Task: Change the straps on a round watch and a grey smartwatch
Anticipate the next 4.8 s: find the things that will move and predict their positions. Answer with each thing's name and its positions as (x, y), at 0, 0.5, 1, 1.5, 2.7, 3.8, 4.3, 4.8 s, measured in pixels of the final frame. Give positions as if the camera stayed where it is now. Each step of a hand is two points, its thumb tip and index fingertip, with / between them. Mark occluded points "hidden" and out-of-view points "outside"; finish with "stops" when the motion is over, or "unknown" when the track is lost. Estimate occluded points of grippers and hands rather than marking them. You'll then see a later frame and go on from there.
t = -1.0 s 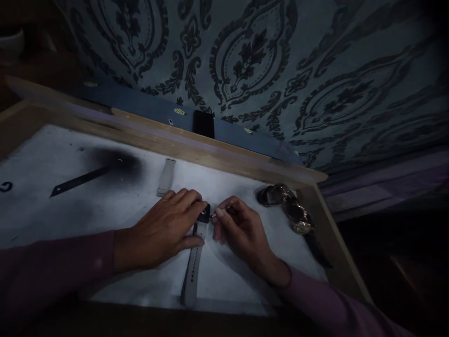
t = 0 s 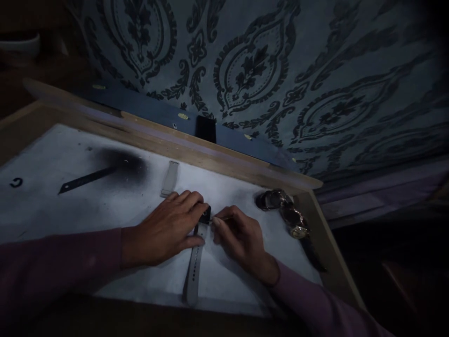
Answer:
black smartwatch body: (206, 215) (206, 215) (206, 214) (205, 213) (207, 216) (213, 223) (217, 238) (207, 249)
long grey strap with holes: (195, 265) (195, 264) (195, 264) (195, 265) (194, 268) (207, 234) (191, 209) (192, 206)
thin silver spring bar tool: (213, 220) (215, 218) (218, 217) hidden (230, 209) hidden (265, 245) (265, 245)
left hand: (201, 239)/(207, 218) (201, 239)/(207, 219) (202, 239)/(209, 218) (202, 240)/(208, 218) (202, 241)/(219, 213) (201, 243)/(214, 234) (228, 238)/(208, 239) (227, 217)/(194, 227)
right hand: (213, 218)/(216, 226) (215, 214)/(216, 218) (215, 213)/(216, 218) (210, 225)/(208, 236) (226, 200)/(226, 207) (220, 219)/(208, 216) (206, 245)/(201, 248) (199, 263)/(193, 264)

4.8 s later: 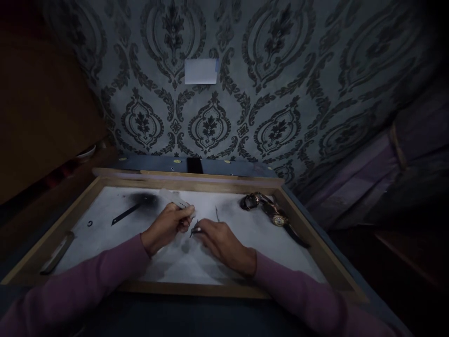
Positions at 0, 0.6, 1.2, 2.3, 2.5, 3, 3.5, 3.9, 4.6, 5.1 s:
black smartwatch body: (197, 227) (209, 217) (208, 219) (202, 214) (203, 214) (212, 210) (211, 215) (213, 219) (218, 216) (214, 219)
long grey strap with holes: (182, 203) (172, 187) (184, 200) (177, 202) (177, 202) (177, 201) (190, 197) (196, 207) (198, 222) (177, 236)
left hand: (199, 205)/(189, 219) (169, 202)/(171, 203) (182, 213)/(180, 213) (205, 219)/(205, 220) (205, 218)/(204, 224) (176, 204)/(171, 204) (193, 209)/(185, 209) (202, 218)/(192, 217) (198, 222)/(204, 224) (200, 212)/(193, 223)
right hand: (193, 233)/(193, 240) (205, 221)/(201, 221) (207, 222)/(198, 220) (201, 218)/(196, 218) (201, 217)/(199, 217) (206, 212)/(205, 213) (203, 222)/(203, 218) (199, 224)/(205, 222) (206, 222)/(209, 223) (212, 206)/(206, 219)

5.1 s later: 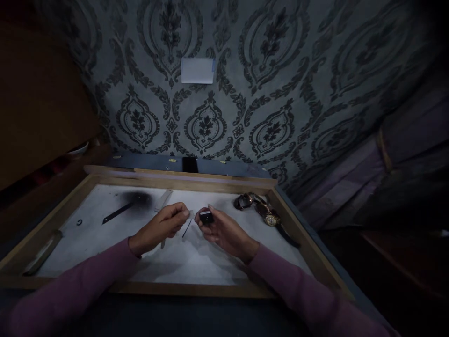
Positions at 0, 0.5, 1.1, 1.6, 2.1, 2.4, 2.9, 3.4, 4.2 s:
black smartwatch body: (206, 217) (212, 214) (212, 217) (209, 214) (203, 209) (215, 212) (215, 212) (213, 214) (207, 217)
long grey strap with holes: (168, 234) (184, 227) (203, 216) (202, 212) (182, 213) (181, 215) (178, 221) stops
left hand: (193, 211)/(185, 222) (206, 212)/(204, 216) (209, 219)/(207, 226) (205, 214)/(201, 222) (197, 201)/(189, 209) (198, 203)/(192, 211) (199, 208)/(195, 218) (199, 209)/(196, 218) (199, 211)/(198, 220)
right hand: (205, 204)/(199, 218) (206, 197)/(208, 212) (207, 193)/(208, 216) (205, 197)/(204, 212) (202, 207)/(200, 208) (207, 196)/(209, 213) (210, 194)/(214, 218) (208, 194)/(211, 220) (202, 199)/(205, 219)

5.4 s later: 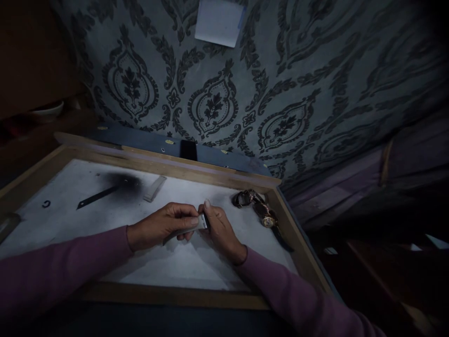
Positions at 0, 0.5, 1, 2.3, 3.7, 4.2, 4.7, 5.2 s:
black smartwatch body: (206, 221) (205, 224) (202, 225) (208, 218) (190, 211) (196, 228) (204, 206) (200, 208)
long grey strap with holes: (191, 228) (196, 229) (195, 228) (197, 219) (196, 195) (205, 218) (216, 248) (212, 247)
short grey strap: (154, 187) (154, 187) (154, 187) (154, 187) (154, 187) (154, 187) (158, 176) (166, 184)
left hand: (203, 220)/(194, 230) (205, 225)/(194, 235) (205, 228)/(188, 237) (201, 217)/(188, 227) (199, 214)/(189, 221) (193, 222)/(188, 223) (157, 187)/(158, 181) (182, 195)/(182, 185)
right hand: (205, 199)/(201, 225) (203, 202)/(205, 227) (199, 204)/(205, 229) (204, 198)/(202, 219) (203, 207)/(207, 191) (190, 228)/(199, 241) (206, 202)/(206, 215) (202, 208)/(196, 214)

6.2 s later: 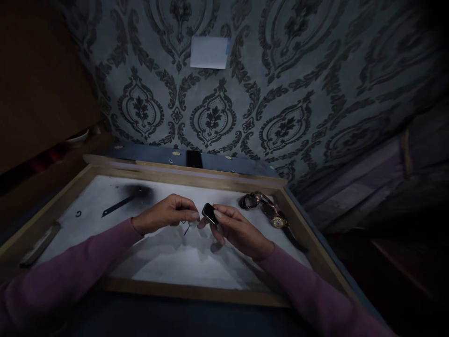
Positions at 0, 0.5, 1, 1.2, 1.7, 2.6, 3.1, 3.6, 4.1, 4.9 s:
black smartwatch body: (210, 213) (211, 222) (214, 223) (215, 225) (214, 223) (213, 224) (214, 215) (212, 216) (219, 214) (220, 221)
long grey strap with holes: (216, 245) (206, 261) (201, 255) (200, 250) (200, 250) (200, 248) (200, 247) (203, 244) stops
short grey strap: (191, 216) (180, 220) (183, 224) (183, 228) (186, 228) (194, 225) (192, 218) (194, 224) (194, 223) (183, 229)
left hand: (201, 216)/(197, 223) (199, 209)/(199, 215) (200, 218)/(200, 218) (201, 220)/(201, 220) (202, 221)/(201, 219) (206, 218)/(197, 232) (200, 212)/(190, 222) (204, 221)/(195, 232) (203, 224)/(196, 233) (201, 216)/(195, 227)
right hand: (212, 211)/(206, 220) (210, 214)/(214, 228) (208, 208)/(217, 232) (210, 206)/(213, 230) (211, 206)/(209, 231) (210, 207)/(208, 230) (202, 221)/(213, 224) (198, 225)/(208, 223) (202, 224)/(212, 220) (217, 205)/(217, 226)

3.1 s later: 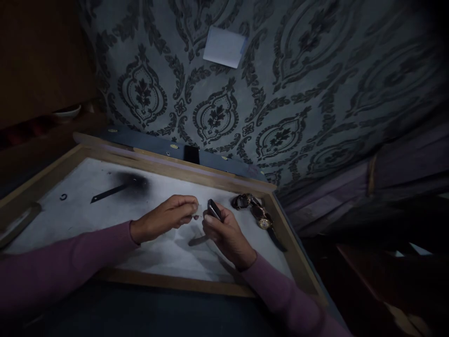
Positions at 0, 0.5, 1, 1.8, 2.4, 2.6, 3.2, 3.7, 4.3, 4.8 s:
black smartwatch body: (215, 211) (212, 211) (219, 210) (221, 217) (216, 220) (216, 221) (213, 224) (212, 231) (218, 215) (219, 208)
long grey strap with holes: (199, 241) (201, 238) (203, 238) (203, 240) (202, 240) (201, 240) (201, 239) (201, 244) stops
short grey strap: (196, 212) (197, 218) (196, 217) (186, 222) (188, 226) (188, 226) (189, 229) (201, 230) (191, 214) (193, 205)
left hand: (202, 207)/(191, 216) (206, 216)/(195, 225) (204, 218)/(196, 227) (205, 210)/(196, 221) (208, 216)/(199, 228) (207, 215)/(200, 226) (211, 220)/(199, 232) (209, 229)/(195, 238) (204, 202)/(205, 216) (198, 198)/(201, 199)
right hand: (204, 215)/(212, 220) (199, 219)/(206, 217) (203, 218)/(211, 216) (220, 201)/(216, 222) (216, 205)/(214, 227) (216, 205)/(212, 227) (211, 209)/(211, 231) (210, 215)/(209, 243) (222, 200)/(211, 219) (221, 199)/(212, 208)

